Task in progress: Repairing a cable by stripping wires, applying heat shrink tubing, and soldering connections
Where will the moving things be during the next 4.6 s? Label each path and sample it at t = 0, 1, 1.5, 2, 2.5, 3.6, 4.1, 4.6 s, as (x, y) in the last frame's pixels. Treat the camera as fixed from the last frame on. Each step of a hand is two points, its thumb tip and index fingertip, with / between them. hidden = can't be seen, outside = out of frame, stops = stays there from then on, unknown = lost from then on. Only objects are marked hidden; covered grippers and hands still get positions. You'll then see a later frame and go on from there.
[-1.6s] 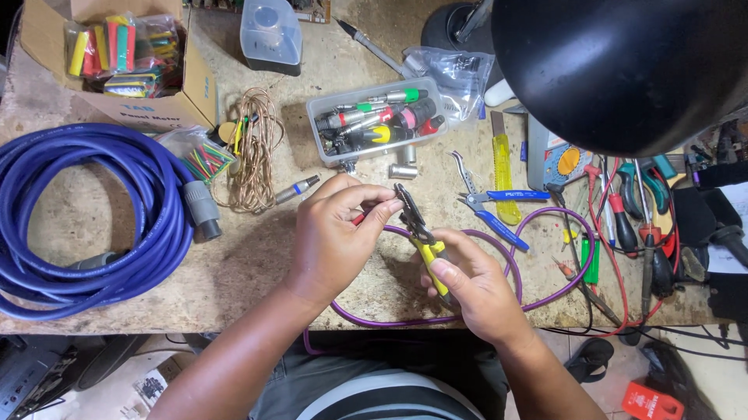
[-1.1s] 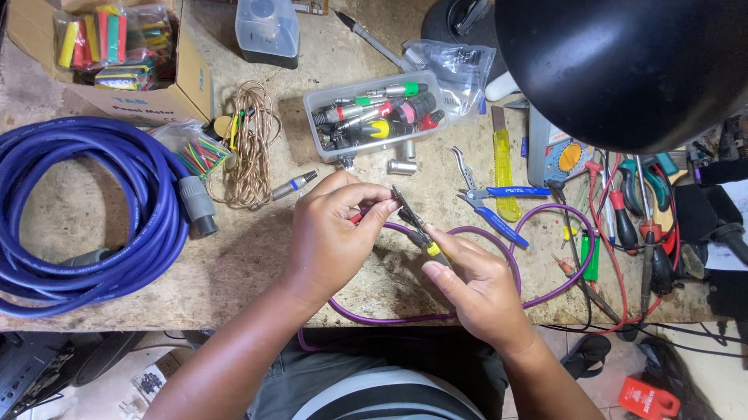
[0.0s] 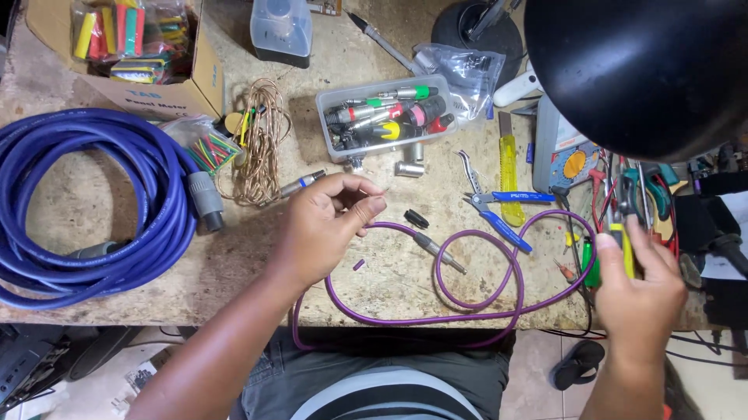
yellow-handled wire stripper: (624, 243) (594, 242) stops
left hand: (383, 203)/(380, 196) (422, 249)/(424, 242) (424, 245)/(427, 234) (427, 244)/(430, 235) (428, 245)/(429, 238) (427, 261)/(433, 254) (436, 260)/(439, 249) (428, 261)/(433, 253)
right hand: (604, 239)/(636, 219) (445, 247)/(441, 244) (445, 238)/(444, 228) (447, 241)/(447, 236) (443, 243)/(439, 238) (451, 264)/(443, 261) (445, 248)/(446, 263) (463, 264)/(459, 255)

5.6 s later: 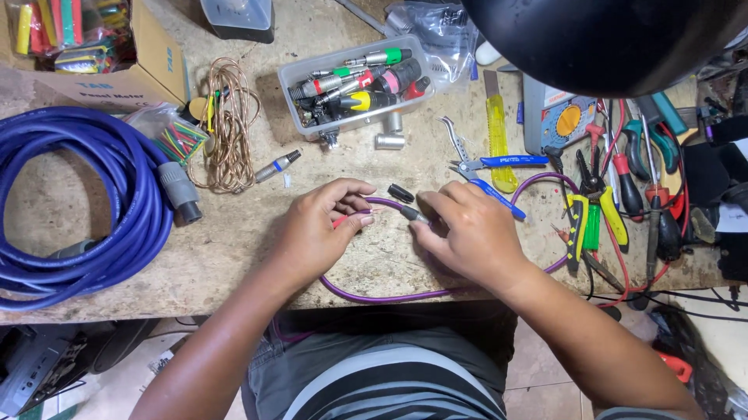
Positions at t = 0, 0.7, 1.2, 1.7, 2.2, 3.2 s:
thin purple audio cable: (403, 299) (422, 284) (417, 283) stops
left hand: (367, 221)/(371, 191) (363, 199)/(382, 173) (347, 205)/(357, 164) (103, 231)/(59, 198) (183, 345)/(166, 352) (411, 271)/(420, 256)
right hand: (414, 223)/(425, 201) (454, 191)/(462, 178) (518, 211)/(524, 194) unknown

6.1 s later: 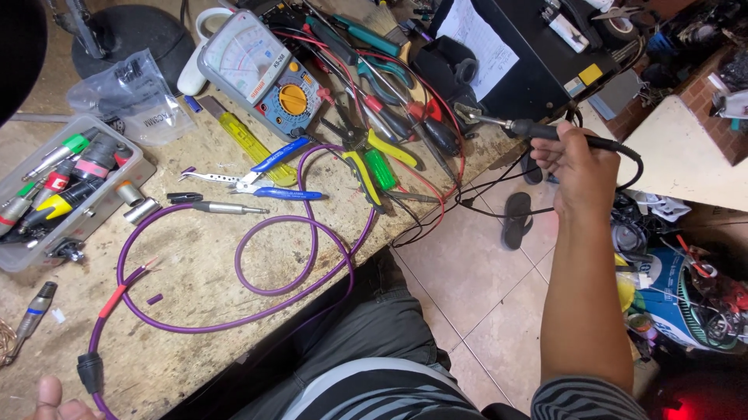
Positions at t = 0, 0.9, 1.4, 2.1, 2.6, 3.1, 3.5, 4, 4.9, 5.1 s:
thin purple audio cable: (216, 328) (216, 328) (216, 328) (216, 328) (236, 332) (239, 326) stops
black soldering iron: (532, 129) (525, 111) (501, 71) (535, 106) (258, 229) (246, 228) (236, 228) stops
right hand: (561, 126)/(545, 133) (545, 120)/(542, 108) (473, 125)/(480, 110) (532, 140)/(550, 113) (283, 226)/(276, 220) (260, 218)/(260, 225) (251, 214)/(253, 224) (249, 212)/(248, 225) (249, 214)/(245, 228) (248, 214)/(244, 229)

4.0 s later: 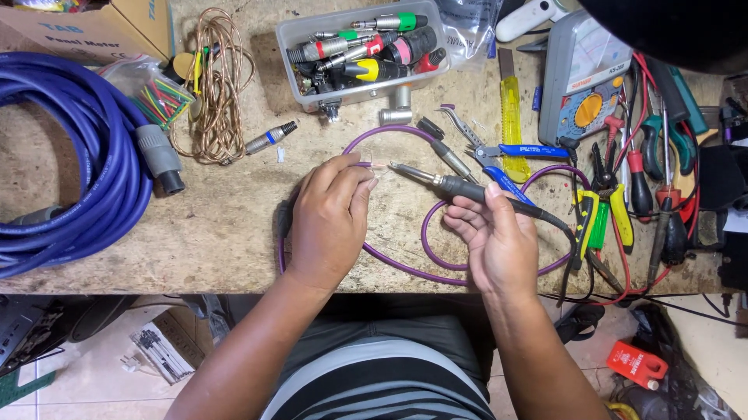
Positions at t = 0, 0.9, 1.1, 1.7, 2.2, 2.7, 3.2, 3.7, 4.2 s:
black soldering iron: (465, 189) (461, 190) (461, 189) (461, 189) (461, 189) (461, 189) (461, 189) (475, 189) (569, 217)
left hand: (373, 179)/(368, 179) (372, 181)/(366, 182) (372, 180)/(365, 182) (373, 179)/(366, 180) (373, 180)/(366, 181) (373, 179)/(366, 180) (372, 178)/(367, 178) (374, 181)/(367, 181) (352, 194)/(351, 192)
right hand: (492, 187)/(479, 196) (489, 188)/(473, 196) (489, 187)/(471, 196) (491, 186)/(470, 196) (490, 186)/(469, 197) (491, 188)/(469, 196) (491, 189)/(468, 196) (507, 192)/(481, 196) (606, 233)/(569, 221)

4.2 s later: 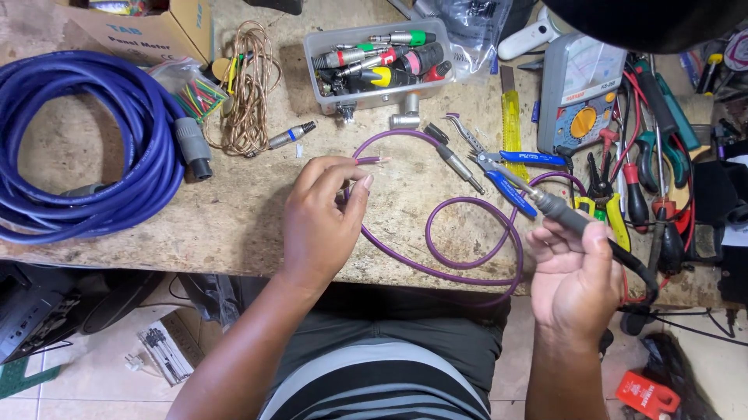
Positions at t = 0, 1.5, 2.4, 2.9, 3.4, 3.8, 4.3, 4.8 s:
black soldering iron: (563, 213) (645, 240) (739, 240) hidden hidden hidden hidden hidden
small clear bag of thin heat shrink tubes: (194, 90) (194, 90) (194, 90) (194, 90) (194, 90) (200, 87) (211, 88) (315, 108)
thin strand of solder wire: hidden (289, 179) hidden hidden hidden (282, 235) stops
left hand: (363, 179)/(363, 177) (303, 174)/(300, 161) (284, 184)/(285, 174) (243, 177)/(240, 164) (241, 179)/(222, 163) (219, 105)/(160, 98) (229, 115)/(195, 82) (303, 137)/(290, 36)
right hand: (597, 227)/(564, 217) (669, 267)/(666, 247) (738, 264)/(739, 247) (731, 245)/(721, 226) (725, 244)/(710, 236) (613, 220)/(628, 215) (452, 205)/(457, 185) (346, 119)/(353, 77)

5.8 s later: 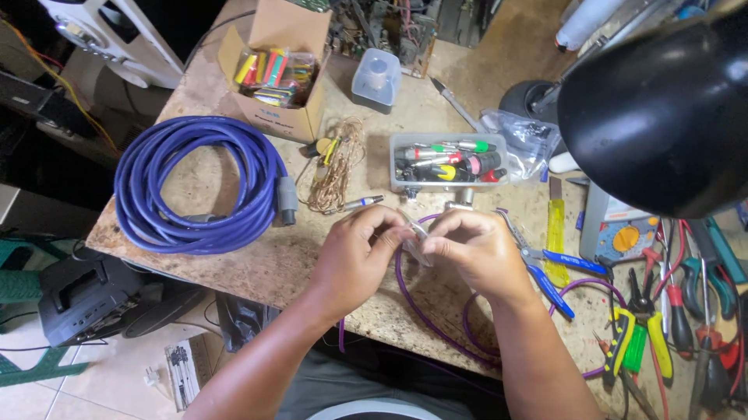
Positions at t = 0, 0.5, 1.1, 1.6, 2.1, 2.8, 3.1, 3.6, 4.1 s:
small clear bag of thin heat shrink tubes: (414, 237) (417, 226) (413, 231) (414, 233) (410, 230) (351, 180) stops
thin yellow heat shrink tube: hidden hidden hidden hidden hidden (452, 233) (452, 247) (432, 252) (413, 233)
left hand: (411, 227)/(406, 233) (410, 234)/(400, 186) (409, 229)/(407, 211) (413, 231)/(410, 212) (401, 230)/(400, 211) (383, 225)/(392, 210) (437, 258)/(446, 243) (416, 258)/(422, 251) (400, 241)/(401, 235)
right hand: (414, 248)/(425, 247) (447, 220)/(447, 227) (425, 231)/(427, 229) (421, 233)/(428, 236) (434, 220)/(432, 224) (470, 232)/(472, 230) (467, 242)/(466, 242) (529, 254)/(536, 253) (541, 286)/(558, 280)

